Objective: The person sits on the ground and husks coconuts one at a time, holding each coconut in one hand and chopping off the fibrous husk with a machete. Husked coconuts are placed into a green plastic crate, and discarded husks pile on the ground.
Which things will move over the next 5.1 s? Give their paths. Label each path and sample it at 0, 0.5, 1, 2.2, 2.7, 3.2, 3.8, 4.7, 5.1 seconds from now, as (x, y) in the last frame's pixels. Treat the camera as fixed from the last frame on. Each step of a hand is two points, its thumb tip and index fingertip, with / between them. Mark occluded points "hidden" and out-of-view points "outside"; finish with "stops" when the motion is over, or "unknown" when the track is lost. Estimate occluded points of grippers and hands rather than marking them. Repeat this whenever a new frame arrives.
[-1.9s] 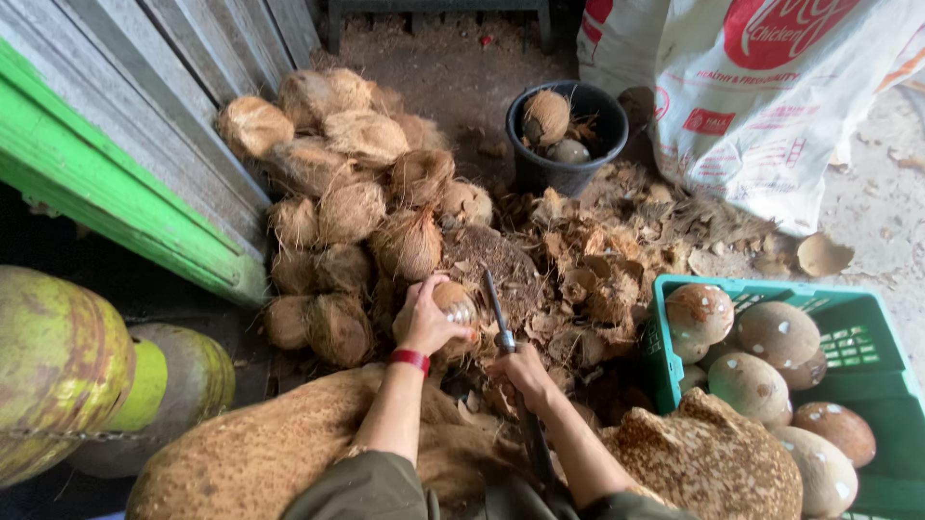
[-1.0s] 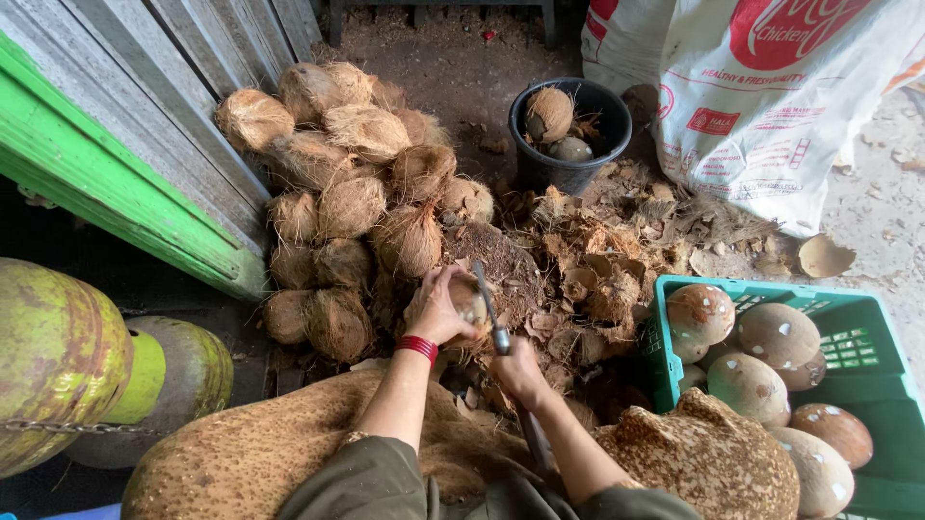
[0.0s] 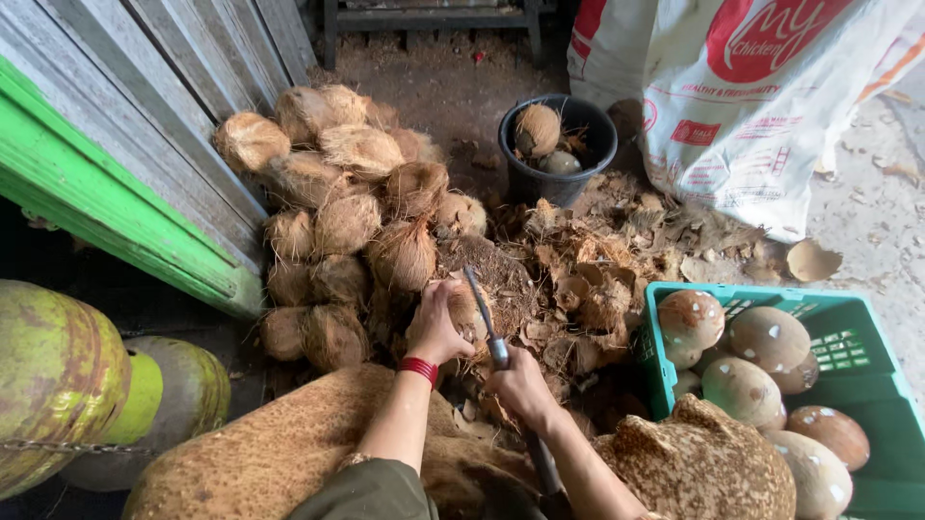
long-handled machete: (500, 355) (531, 358) (518, 367) (499, 354) (518, 361) (515, 335) (516, 334) (516, 366) (516, 366)
left hand: (472, 347)/(457, 280) (465, 357)/(440, 287) (475, 346)/(440, 287) (469, 335)/(449, 292) (471, 334)/(425, 295) (474, 354)/(440, 297) (474, 356)/(442, 301) (475, 344)/(447, 289) (456, 343)/(447, 292)
right hand: (492, 378)/(494, 365) (511, 378)/(523, 381) (493, 394)/(500, 387) (495, 378)/(495, 376) (503, 382)/(508, 381) (497, 362)/(508, 356) (499, 350)/(501, 342) (502, 388)/(507, 384) (502, 390)/(514, 387)

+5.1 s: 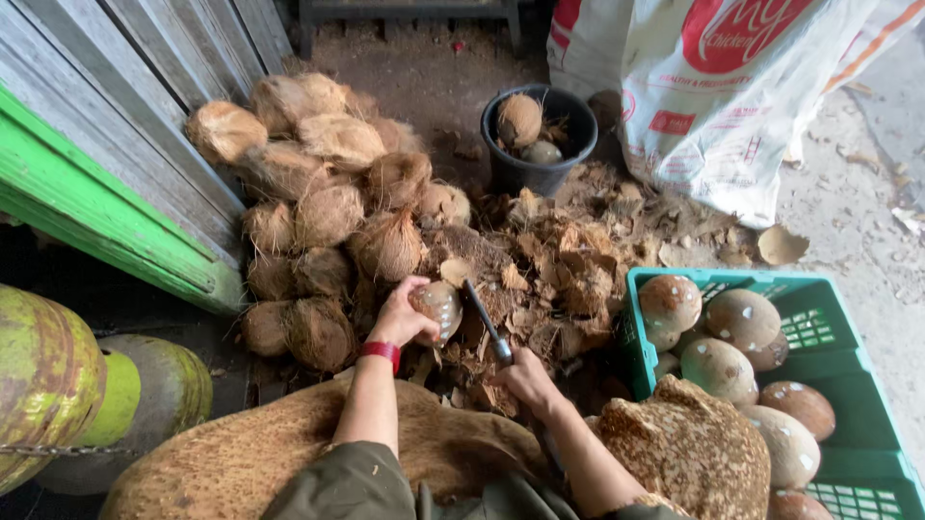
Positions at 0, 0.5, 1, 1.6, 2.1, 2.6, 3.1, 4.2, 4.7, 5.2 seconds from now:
long-handled machete: (503, 354) (511, 345) (514, 328) (491, 332) (492, 340) (497, 349) (520, 329) (493, 325) (521, 315) (505, 323)
smooth coconut with white nicks: (435, 311) (442, 310) (435, 305) (438, 309) (437, 308) (436, 302) (438, 312) (456, 308) (453, 305) (448, 302)
left hand: (443, 334)/(433, 283) (454, 339)/(436, 287) (454, 324)/(419, 280) (456, 332)/(426, 288) (453, 333)/(422, 288) (453, 337)/(428, 281) (455, 341)/(430, 278) (464, 338)/(444, 272) (458, 334)/(438, 273) (458, 331)/(435, 269)
right hand: (489, 379)/(501, 375) (495, 368)/(494, 367) (498, 346)/(507, 344) (480, 358)/(485, 350) (482, 363)/(484, 358) (481, 375)/(487, 371) (507, 351)/(506, 341) (480, 358)/(491, 351) (504, 346)/(510, 338) (495, 353)/(501, 350)

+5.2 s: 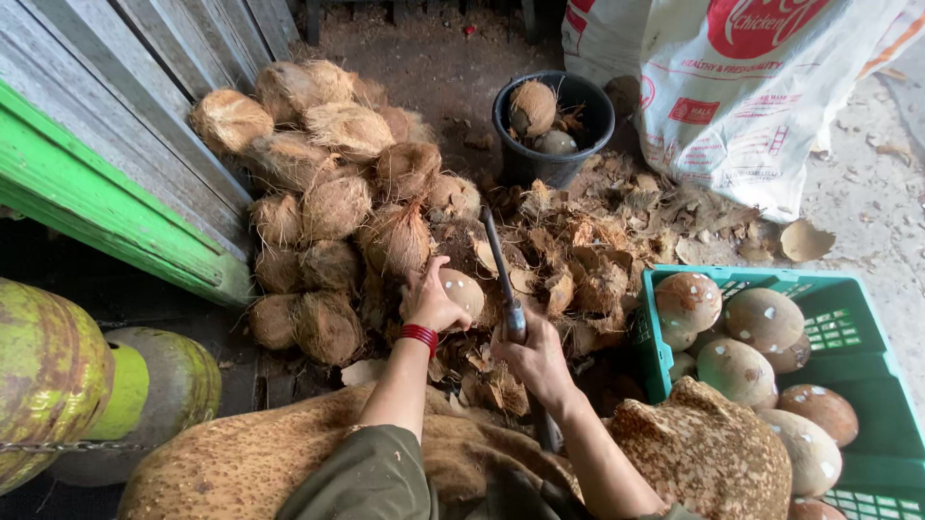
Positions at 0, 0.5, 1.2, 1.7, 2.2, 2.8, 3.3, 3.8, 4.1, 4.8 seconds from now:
long-handled machete: (515, 319) (502, 346) (507, 346) (511, 345) (500, 344) (517, 343) (502, 336) (495, 349) (501, 336) (489, 345)
smooth coconut with white nicks: (457, 296) (441, 302) (445, 304) (441, 296) (447, 300) (435, 305) (443, 308) stops
left hand: (467, 326)/(444, 263) (455, 333)/(435, 278) (467, 324)/(432, 275) (464, 323)/(431, 273) (466, 332)/(442, 274) (451, 317)/(416, 278) (459, 329)/(434, 279) (456, 328)/(432, 279) (463, 333)/(446, 278) (463, 316)/(441, 271)
right hand: (504, 350)/(510, 347) (483, 363)/(491, 365) (493, 370)/(496, 366) (488, 365)/(492, 363) (490, 370)/(495, 363) (508, 369)/(506, 367) (491, 363)/(493, 356) (478, 371)/(483, 377) (487, 353)/(495, 354) (481, 373)/(486, 361)

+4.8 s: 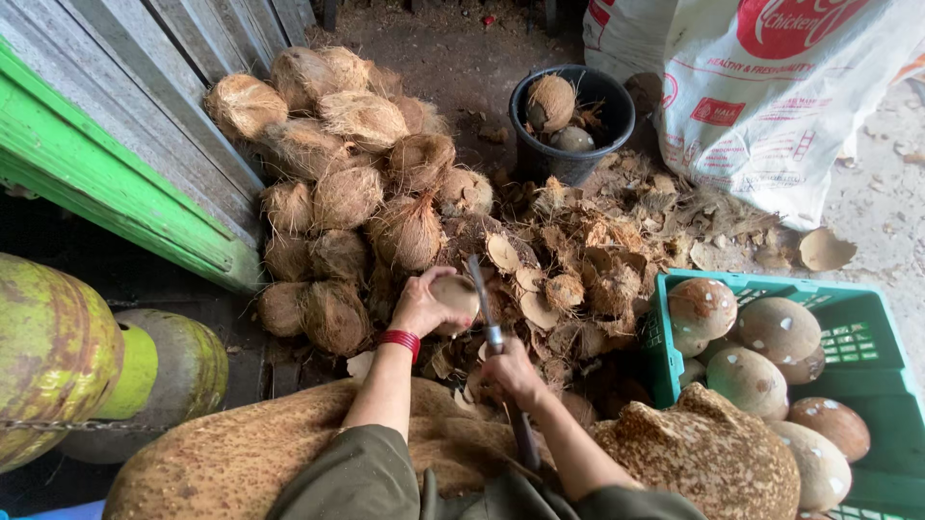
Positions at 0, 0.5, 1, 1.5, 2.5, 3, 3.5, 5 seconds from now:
long-handled machete: (496, 342) (524, 336) (512, 334) (503, 335) (572, 312) (525, 330) (512, 335) (592, 253)
smooth coconut with white nicks: (451, 302) (432, 302) (517, 277) (815, 347) (852, 380) stops
hairy brown coconut: (406, 233) (406, 233) (406, 233) (406, 233) (408, 228) (405, 263) (449, 288) (436, 292)
left hand: (471, 311)/(451, 265) (439, 295)/(418, 279) (492, 259)/(515, 247) (704, 326)/(684, 284) (429, 256)/(376, 195) (430, 273)/(381, 232) (467, 321)/(448, 250) (464, 319)/(425, 260)
right hand: (486, 370)/(492, 358) (503, 350)/(511, 351) (485, 348)/(491, 356) (486, 346)/(493, 353) (547, 334)/(551, 334) (509, 354)/(516, 350) (490, 352)/(505, 355) (581, 245)/(587, 254)

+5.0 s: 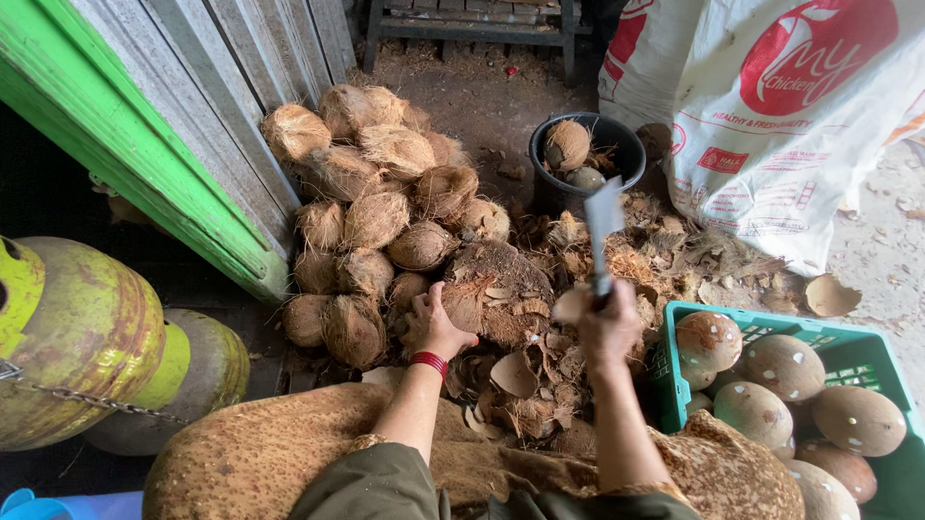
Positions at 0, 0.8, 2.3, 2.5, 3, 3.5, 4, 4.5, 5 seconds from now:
long-handled machete: (603, 282) (531, 346) (557, 329) (526, 365) (524, 356) (514, 360) (524, 356) (533, 357) (531, 349)
hairy brown coconut: (452, 312) (469, 306) (471, 322) (469, 321) (472, 314) (466, 314) (437, 304) (464, 314) (469, 312)
left hand: (476, 342)/(442, 283) (483, 344)/(471, 275) (488, 343)/(462, 296) (483, 340)/(457, 294) (487, 349)/(464, 286) (480, 344)/(462, 284) (412, 296)/(415, 290) (479, 310)/(416, 299) (471, 311)/(409, 306)
right hand: (592, 274)/(598, 283) (514, 374)/(521, 375) (538, 368)/(547, 360) (512, 380)/(515, 375) (519, 377)/(519, 380) (508, 377)/(509, 377) (518, 379)/(524, 376) (519, 376)/(526, 372) (509, 370)/(509, 365)

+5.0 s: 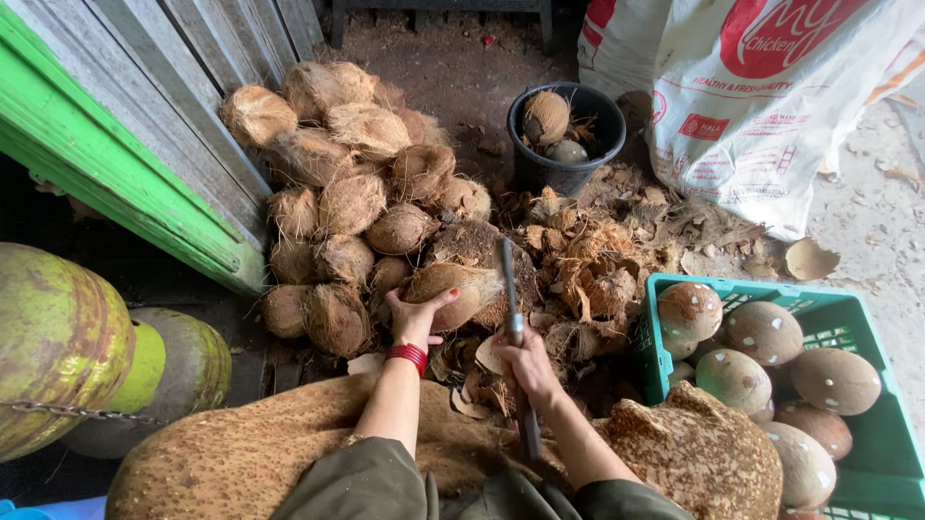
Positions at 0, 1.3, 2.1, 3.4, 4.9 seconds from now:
long-handled machete: (516, 328) (515, 327) (575, 309) (501, 315) (502, 336)
hairy brown coconut: (452, 295) (457, 297) (456, 297) (451, 289) (427, 299)
left hand: (455, 294)/(392, 291) (464, 329)/(435, 267) (462, 318)/(430, 267) (464, 311)/(430, 260) (450, 332)/(410, 278)
right hand: (495, 350)/(495, 346) (491, 341)/(495, 337) (514, 324)/(518, 320) (484, 349)/(492, 347) (494, 364)/(498, 366)

